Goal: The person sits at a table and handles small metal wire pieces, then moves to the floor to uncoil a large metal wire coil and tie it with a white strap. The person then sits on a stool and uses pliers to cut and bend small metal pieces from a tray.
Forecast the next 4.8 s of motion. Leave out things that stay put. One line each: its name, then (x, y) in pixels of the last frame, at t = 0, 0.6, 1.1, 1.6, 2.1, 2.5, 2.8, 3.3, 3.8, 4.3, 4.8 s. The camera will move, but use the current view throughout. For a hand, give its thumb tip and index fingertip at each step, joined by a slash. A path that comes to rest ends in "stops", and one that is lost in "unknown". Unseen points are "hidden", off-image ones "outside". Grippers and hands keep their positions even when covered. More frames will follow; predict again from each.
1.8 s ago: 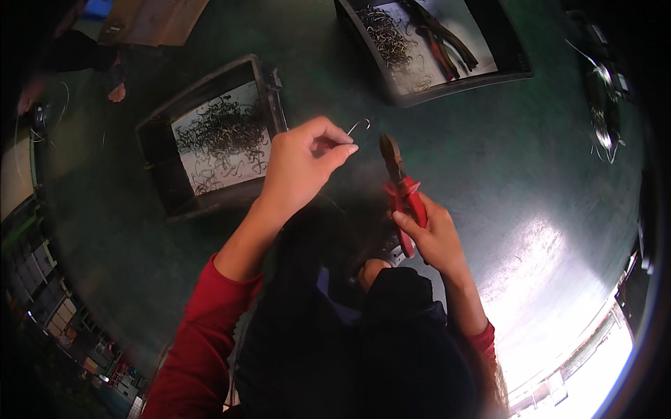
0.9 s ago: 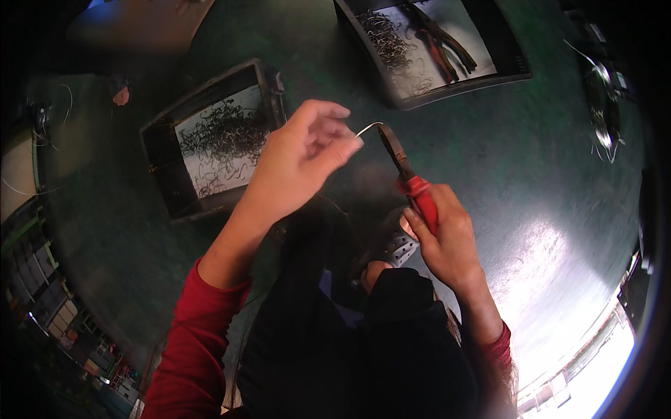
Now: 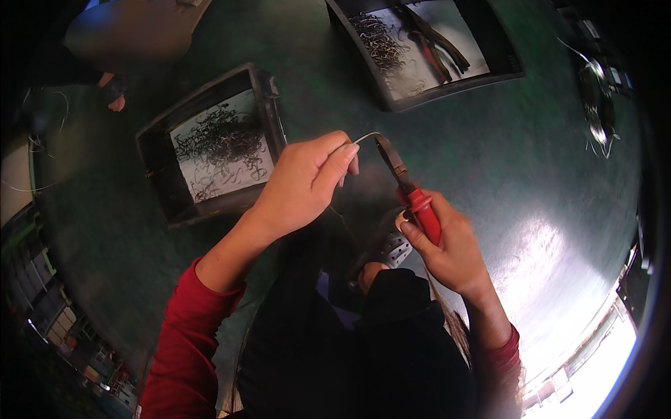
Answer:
red-handled cutting pliers: (413, 195) (418, 188) (418, 179) (398, 199) (416, 197) (419, 197) (417, 198) (418, 201) (412, 198) (415, 195) (419, 188)
small metal wire hook: (365, 136) (368, 141) (365, 140) (370, 106) (367, 93) (367, 113) (369, 121) (363, 129) (350, 105) (367, 126) (367, 132)
left hand: (353, 145)/(348, 174) (354, 141)/(348, 176) (350, 138)/(343, 173) (355, 119)/(371, 112) (349, 102)/(357, 96) (343, 123)/(349, 113) (345, 131)/(357, 118) (338, 126)/(330, 179) (325, 114)/(329, 146) (344, 131)/(345, 174) (348, 134)/(342, 182)
right hand: (407, 228)/(414, 201) (424, 219)/(431, 175) (435, 201)/(435, 161) (406, 230)/(366, 216) (411, 244)/(393, 207) (410, 240)/(404, 201) (409, 238)/(403, 203) (408, 234)/(408, 197) (405, 238)/(398, 203) (407, 235)/(400, 202) (410, 221)/(419, 178)

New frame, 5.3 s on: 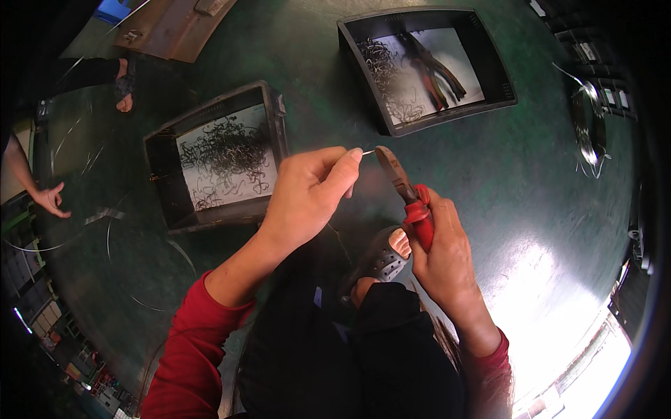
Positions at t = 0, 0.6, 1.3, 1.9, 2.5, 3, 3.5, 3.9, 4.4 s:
red-handled cutting pliers: (414, 202) (408, 192) (420, 191) (415, 194) (422, 192) (412, 188) (401, 187) (394, 196) (367, 221)
small metal wire hook: (368, 153) (363, 139) (343, 140) (347, 147) (421, 86) hidden hidden hidden hidden
small metal wire hook: hidden hidden hidden hidden hidden hidden hidden (252, 147) (310, 170)
left hand: (357, 154)/(344, 192) (351, 146)/(345, 173) (325, 137)/(325, 134) (345, 149)/(344, 144) (419, 89)/(411, 74) (260, 140)/(252, 134) (245, 138)/(248, 141) (246, 156)/(246, 157) (297, 179)/(299, 169)
right hand: (417, 229)/(424, 189) (406, 220)/(414, 200) (413, 202)/(411, 203) (408, 206)/(407, 206) (416, 205)/(414, 198) (406, 201)/(406, 191) (394, 202)/(392, 195) (388, 215)/(387, 205) (366, 256)/(363, 216)

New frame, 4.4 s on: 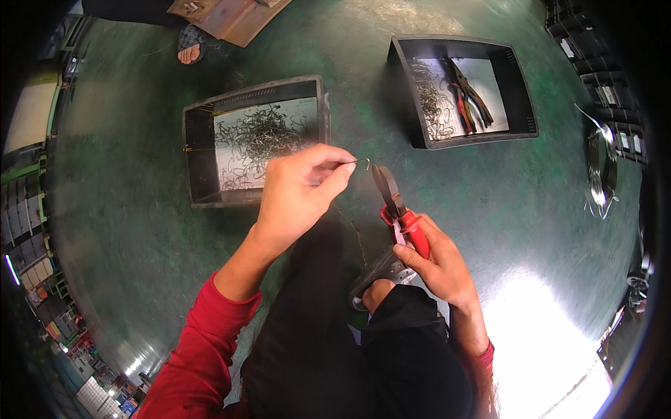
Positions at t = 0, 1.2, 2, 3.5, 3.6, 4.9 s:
red-handled cutting pliers: (402, 218) (421, 236) (431, 240) (406, 237) (407, 238) (432, 215)
small metal wire hook: (362, 161) (395, 186) (419, 195) (374, 178) (375, 178) (390, 168)
left hand: (349, 167)/(350, 159) (378, 191)/(397, 188) (395, 212)/(413, 194) (368, 182)/(371, 177) (369, 182)/(372, 175) (376, 165)/(375, 213)
right hand: (397, 248)/(397, 213) (410, 258)/(411, 234) (416, 247)/(413, 226) (402, 266)/(390, 244) (402, 266)/(390, 245) (437, 237)/(444, 200)

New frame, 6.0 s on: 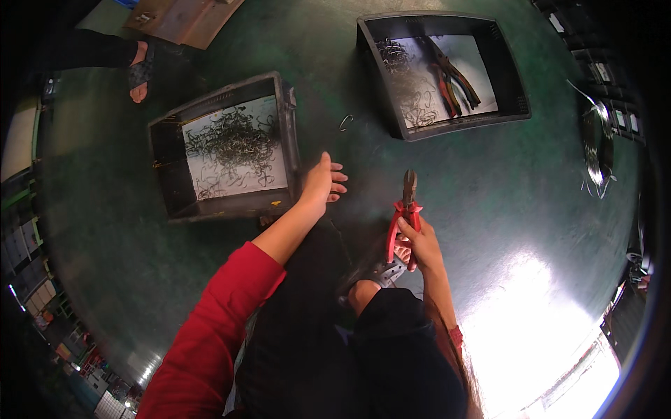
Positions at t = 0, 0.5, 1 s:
red-handled cutting pliers: (407, 208) (404, 211) (392, 204)
left hand: (325, 151)/(341, 167) (351, 120)/(342, 114) (350, 117)/(350, 118)
right hand: (400, 218)/(398, 219) (397, 219)/(396, 219) (385, 221)/(385, 209)

